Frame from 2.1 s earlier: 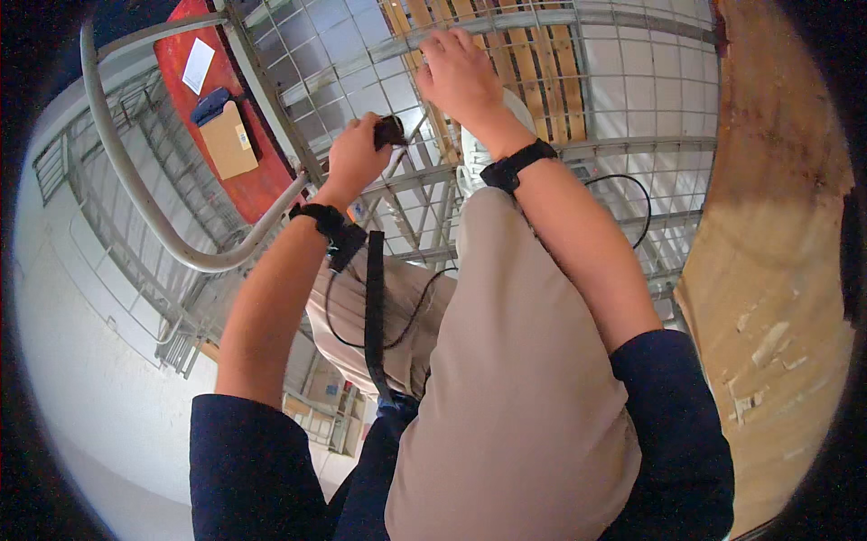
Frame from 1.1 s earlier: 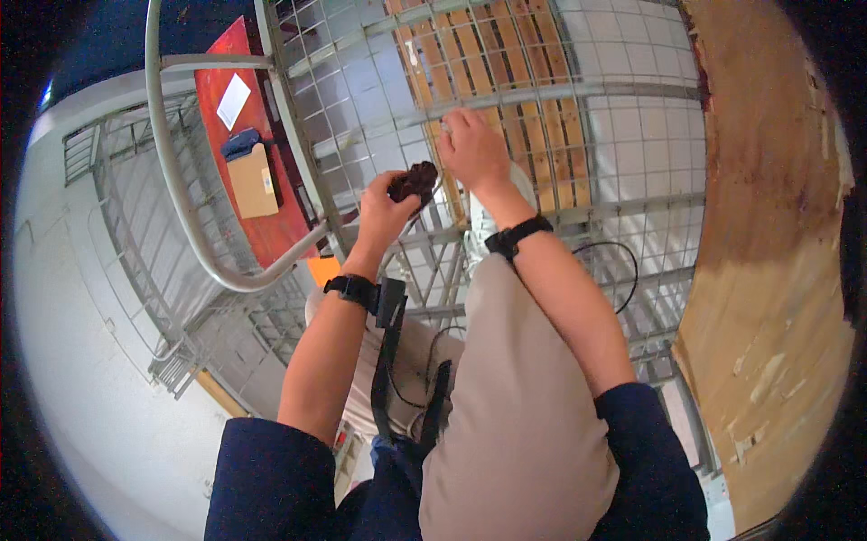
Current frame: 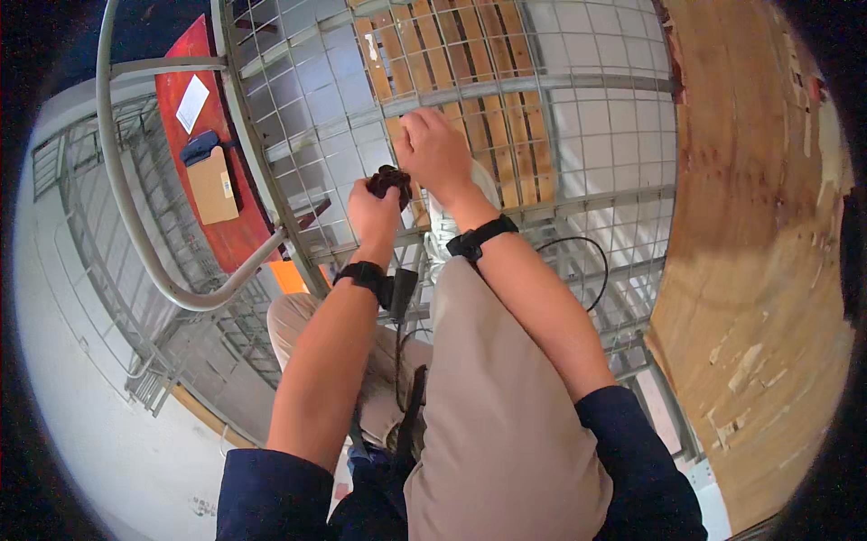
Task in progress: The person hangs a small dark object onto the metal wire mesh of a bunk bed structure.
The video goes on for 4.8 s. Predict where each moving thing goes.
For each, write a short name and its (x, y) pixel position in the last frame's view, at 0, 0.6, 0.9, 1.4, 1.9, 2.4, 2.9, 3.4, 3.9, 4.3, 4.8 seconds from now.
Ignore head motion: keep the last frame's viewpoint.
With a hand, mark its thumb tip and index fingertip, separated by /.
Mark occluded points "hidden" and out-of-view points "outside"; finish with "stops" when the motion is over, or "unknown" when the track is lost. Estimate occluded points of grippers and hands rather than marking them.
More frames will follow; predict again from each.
dark brown folded cloth: (389, 187) (398, 192) (379, 191) (307, 229) (211, 221) (217, 238) (213, 262) (238, 245) (260, 244) (212, 301) hidden
left hand: (392, 190)/(376, 184) (386, 204)/(401, 200) (375, 195)/(363, 184) (299, 253)/(295, 221) (190, 250)/(188, 211) (202, 265)/(194, 227) (207, 286)/(186, 253) (227, 280)/(224, 244) (249, 272)/(245, 239) (205, 332)/(199, 293) unknown
right hand: (403, 134)/(408, 124) (407, 133)/(413, 127) (401, 130)/(402, 124) (440, 144)/(443, 123) (562, 314)/(566, 288) (546, 384)/(548, 363) (553, 407)/(555, 385) (589, 440)/(589, 412) (609, 508)/(610, 479) outside/(624, 530) outside

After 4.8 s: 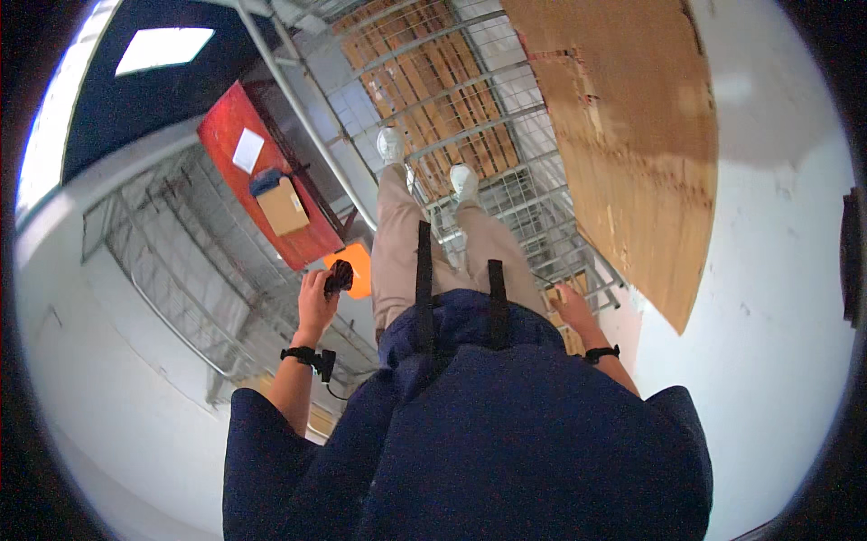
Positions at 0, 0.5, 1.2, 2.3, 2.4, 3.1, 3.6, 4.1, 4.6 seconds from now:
dark brown folded cloth: (339, 277) (288, 172) (517, 36) (477, 211) (472, 211) (357, 199) (292, 183) (316, 187) (321, 205)
left hand: (334, 293)/(330, 275) (279, 183)/(282, 161) (508, 27)/(532, 29) (489, 194)/(501, 213) (487, 197)/(495, 213) (541, 122)/(555, 142) (585, 98)/(587, 115) unknown
right hand: (551, 300)/(556, 283) (494, 317)/(493, 314) (425, 279)/(422, 275) (463, 201)/(475, 221) (460, 202)/(471, 222) (353, 197)/(354, 207) (294, 184)/(287, 190) (320, 181)/(315, 190) (331, 203)/(327, 210)

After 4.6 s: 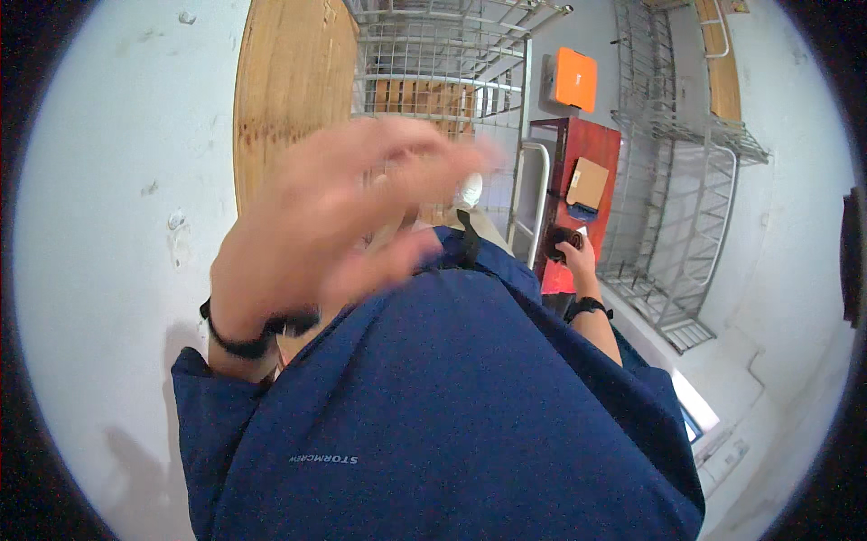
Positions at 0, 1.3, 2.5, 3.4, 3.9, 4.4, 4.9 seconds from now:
dark brown folded cloth: (564, 243) (455, 141) stops
left hand: (419, 236)/(467, 163) (384, 158)/(389, 149) (380, 155)/(387, 146) (379, 154)/(386, 146) (378, 154)/(384, 144) (377, 152)/(383, 145) (385, 152)/(387, 145)
right hand: (558, 241)/(563, 233) (459, 143)/(452, 135) (455, 136)/(455, 133) (457, 144)/(454, 134) (458, 134)/(460, 131) stops

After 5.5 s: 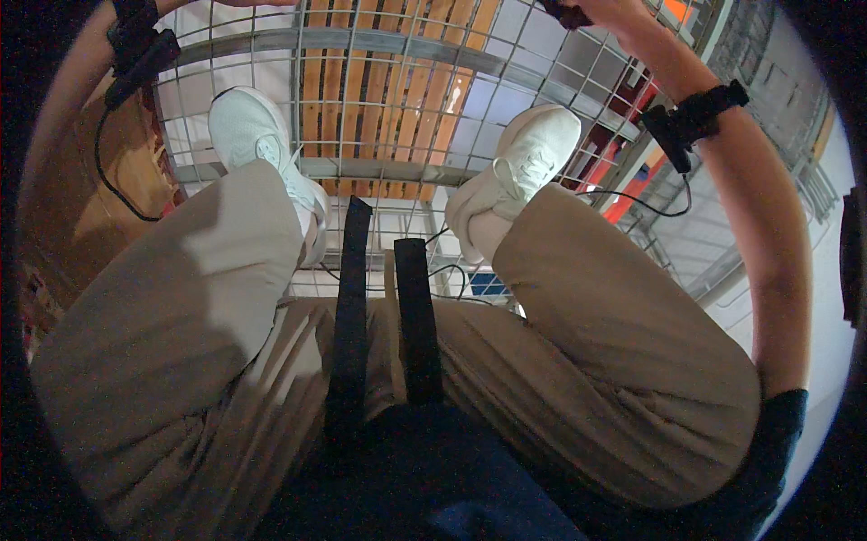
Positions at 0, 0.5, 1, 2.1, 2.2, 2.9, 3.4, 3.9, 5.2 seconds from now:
dark brown folded cloth: (566, 9) (544, 2) outside (515, 5) (514, 7) outside outside outside (506, 1)
left hand: outside outside outside outside outside outside outside outside (297, 3)/outside

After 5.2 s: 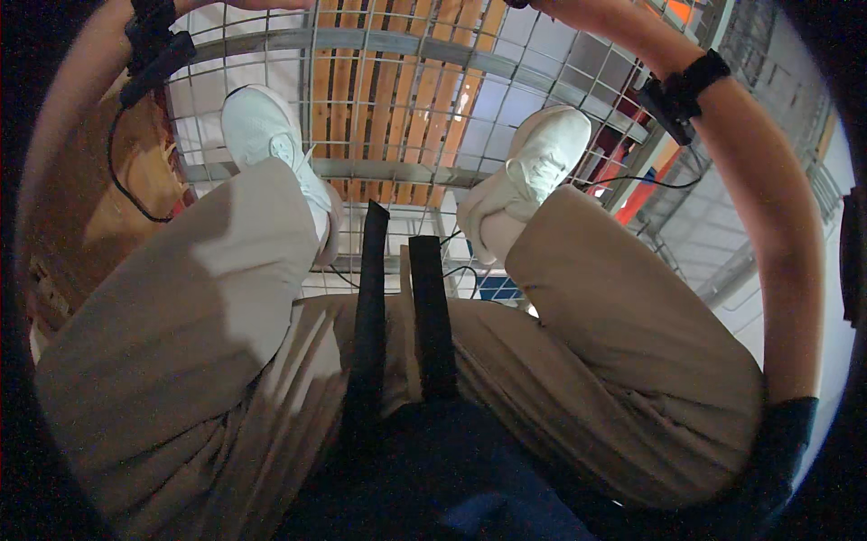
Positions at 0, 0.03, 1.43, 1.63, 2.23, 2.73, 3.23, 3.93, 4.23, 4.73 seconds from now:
dark brown folded cloth: (518, 3) (517, 2) hidden hidden hidden hidden outside outside outside outside
left hand: (310, 3)/outside (309, 4)/outside outside outside outside outside outside outside (358, 6)/outside outside

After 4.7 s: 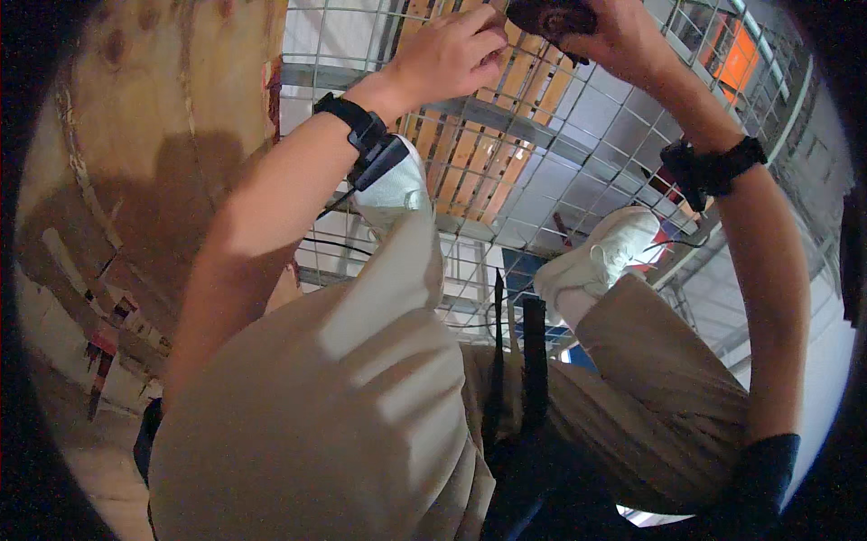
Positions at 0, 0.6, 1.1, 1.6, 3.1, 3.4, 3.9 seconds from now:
dark brown folded cloth: (551, 22) (533, 23) (587, 7) (520, 57) outside (457, 21) (459, 15)
left hand: (484, 61)/(489, 45) (466, 43)/outside (453, 38)/outside (430, 35)/outside (440, 24)/outside (447, 27)/outside unknown
right hand: (568, 33)/(569, 1) (542, 38)/(540, 10) outside (520, 67)/(522, 33) outside (477, 34)/outside (478, 21)/(479, 5)

